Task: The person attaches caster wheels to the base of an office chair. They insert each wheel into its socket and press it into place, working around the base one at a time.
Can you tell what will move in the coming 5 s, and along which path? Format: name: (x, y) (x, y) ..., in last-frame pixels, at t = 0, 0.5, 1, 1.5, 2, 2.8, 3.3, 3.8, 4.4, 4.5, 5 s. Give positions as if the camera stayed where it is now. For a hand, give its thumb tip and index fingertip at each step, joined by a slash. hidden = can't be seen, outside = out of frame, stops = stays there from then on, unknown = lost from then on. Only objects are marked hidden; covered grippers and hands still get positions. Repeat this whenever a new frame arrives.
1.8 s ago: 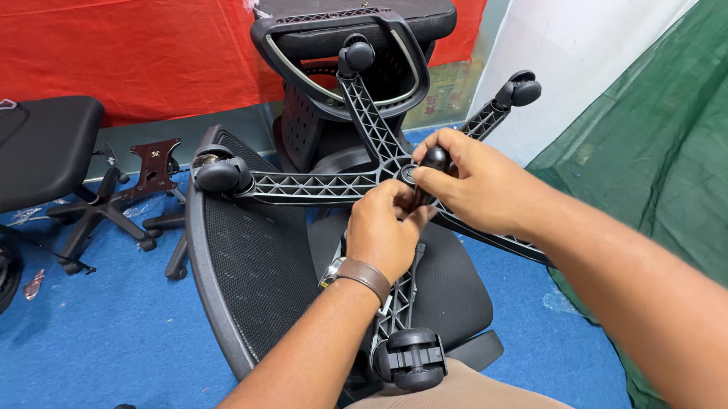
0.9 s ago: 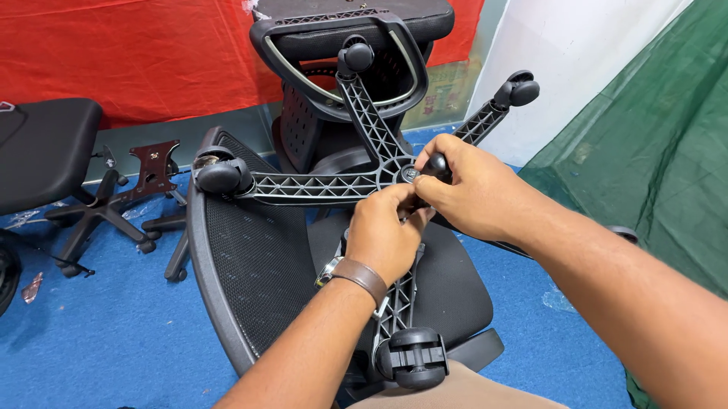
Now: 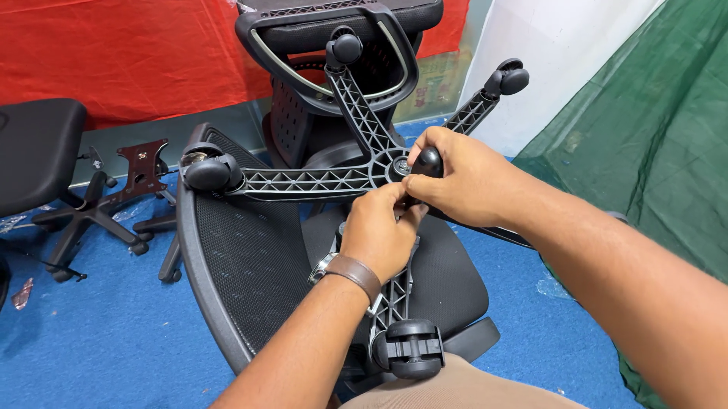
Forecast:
left hand: (424, 207)/(419, 198) (424, 204)/(413, 200) (426, 201)/(421, 193) (426, 203)/(408, 192) (420, 198)/(411, 187) (426, 196)/(420, 183) (415, 204)/(398, 197) (422, 198)/(412, 197) (421, 198)/(412, 194) (421, 204)/(409, 200) (417, 202)/(412, 193)
right hand: (404, 185)/(417, 169) (403, 190)/(411, 173) (406, 169)/(411, 164) (396, 181)/(405, 174) (393, 170)/(412, 167) (402, 173)/(408, 164) (395, 188)/(410, 178) (402, 176)/(416, 163) (402, 172)/(407, 159) (395, 172)/(417, 161) (405, 172)/(400, 166)

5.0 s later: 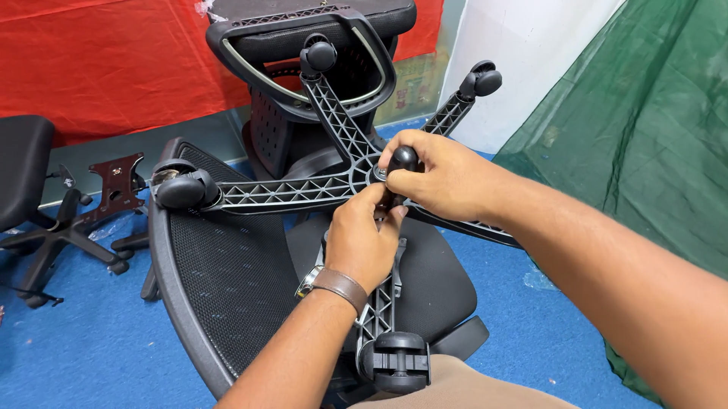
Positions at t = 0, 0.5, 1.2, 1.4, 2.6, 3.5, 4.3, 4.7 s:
black-handled screwdriver: (397, 182) (398, 185) (399, 190) (402, 186) (420, 198) (425, 203) (413, 218) (415, 215)
left hand: (403, 208)/(397, 199) (411, 203)/(399, 202) (409, 216)/(400, 213) (415, 207)/(401, 210) (402, 252)/(402, 240) (392, 264)/(390, 258) (392, 266)/(388, 252) (405, 248)/(400, 241)
right hand: (388, 180)/(384, 173) (384, 180)/(382, 180) (393, 200)/(392, 179) (381, 182)/(399, 174) (403, 175)/(411, 185) (408, 188)/(414, 192) (398, 229)/(406, 217) (407, 221)/(413, 203)

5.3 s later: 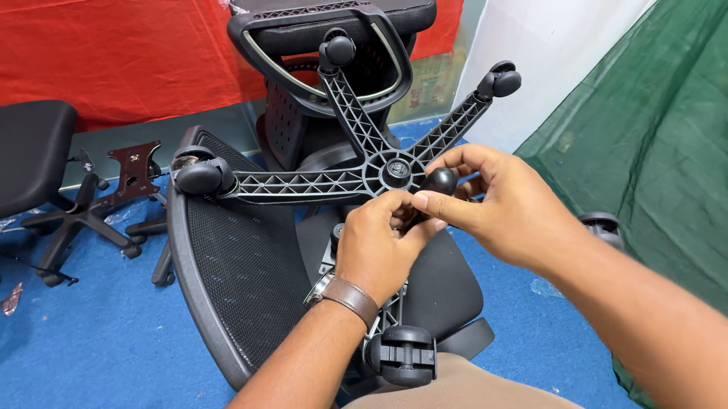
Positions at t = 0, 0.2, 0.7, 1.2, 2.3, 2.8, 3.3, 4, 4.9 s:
left hand: (443, 220)/(429, 206) (441, 225)/(431, 201) (439, 225)/(429, 212) (440, 222)/(427, 194) (431, 223)/(421, 196) (430, 229)/(416, 204) (435, 234)/(420, 209) (432, 225)/(414, 204) (431, 232)/(415, 214)
right hand: (417, 199)/(432, 184) (418, 214)/(411, 192) (430, 218)/(400, 184) (429, 204)/(411, 183) (426, 211)/(417, 182) (422, 221)/(413, 186) (425, 221)/(418, 183) (420, 212)/(404, 188) (414, 217)/(414, 196)

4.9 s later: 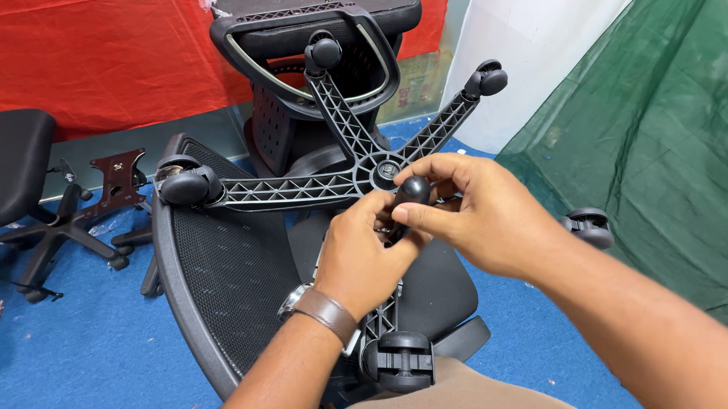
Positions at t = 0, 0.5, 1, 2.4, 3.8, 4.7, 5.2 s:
left hand: (422, 232)/(406, 215) (430, 228)/(410, 200) (426, 227)/(423, 202) (425, 233)/(411, 217) (426, 239)/(419, 230) (425, 233)/(409, 214) (427, 229)/(412, 215)
right hand: (404, 217)/(404, 196) (408, 209)/(395, 188) (411, 208)/(396, 182) (413, 220)/(409, 197) (411, 218)/(406, 197) (408, 216)/(411, 187) (409, 209)/(398, 182)

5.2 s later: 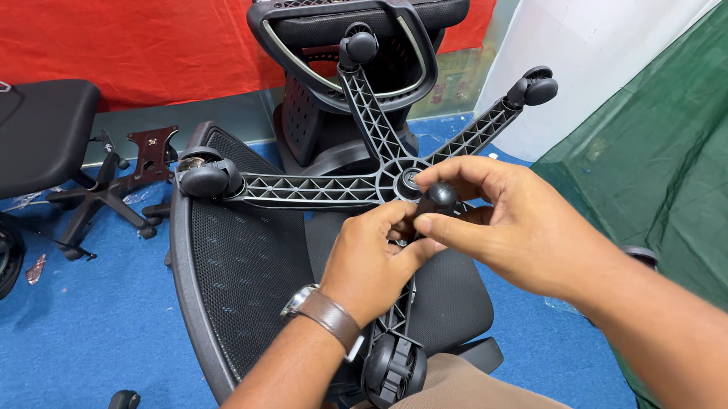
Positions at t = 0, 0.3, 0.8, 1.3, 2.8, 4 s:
black-handled screwdriver: (429, 214) (430, 215) (432, 214) (436, 210) (424, 228) (415, 231)
left hand: (441, 244)/(427, 227) (452, 240)/(441, 221) (431, 269)/(422, 246) (418, 265)/(420, 255) (430, 257)/(416, 231) (428, 258)/(411, 245)
right hand: (424, 222)/(415, 192) (428, 223)/(401, 192) (436, 218)/(421, 184) (442, 200)/(423, 171) (416, 243)/(423, 218) (419, 244)/(413, 209)

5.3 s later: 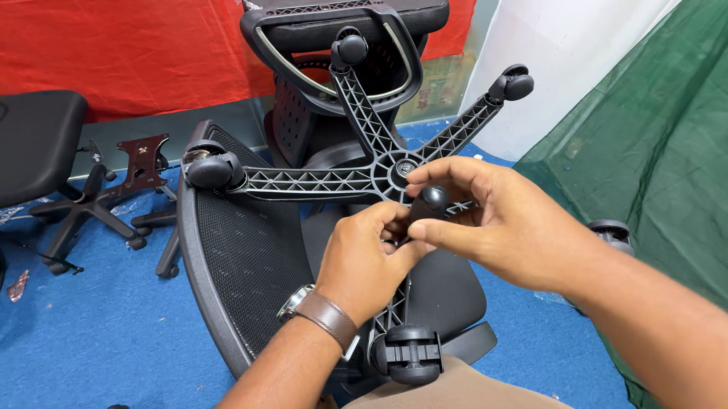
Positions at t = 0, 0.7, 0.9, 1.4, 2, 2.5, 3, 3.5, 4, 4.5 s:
left hand: (430, 242)/(419, 226) (440, 242)/(429, 227) (428, 240)/(416, 229) (437, 239)/(426, 219) (440, 238)/(419, 230) (438, 241)/(422, 230) (436, 236)/(423, 221) (427, 243)/(419, 233) (430, 242)/(419, 236) (424, 258)/(399, 230)
right hand: (415, 228)/(405, 189) (426, 232)/(407, 202) (414, 232)/(418, 196) (428, 223)/(423, 191) (420, 221)/(424, 202) (414, 224)/(409, 197) (415, 220)/(397, 187) (420, 223)/(403, 199) (415, 231)/(406, 189) (417, 231)/(401, 199)

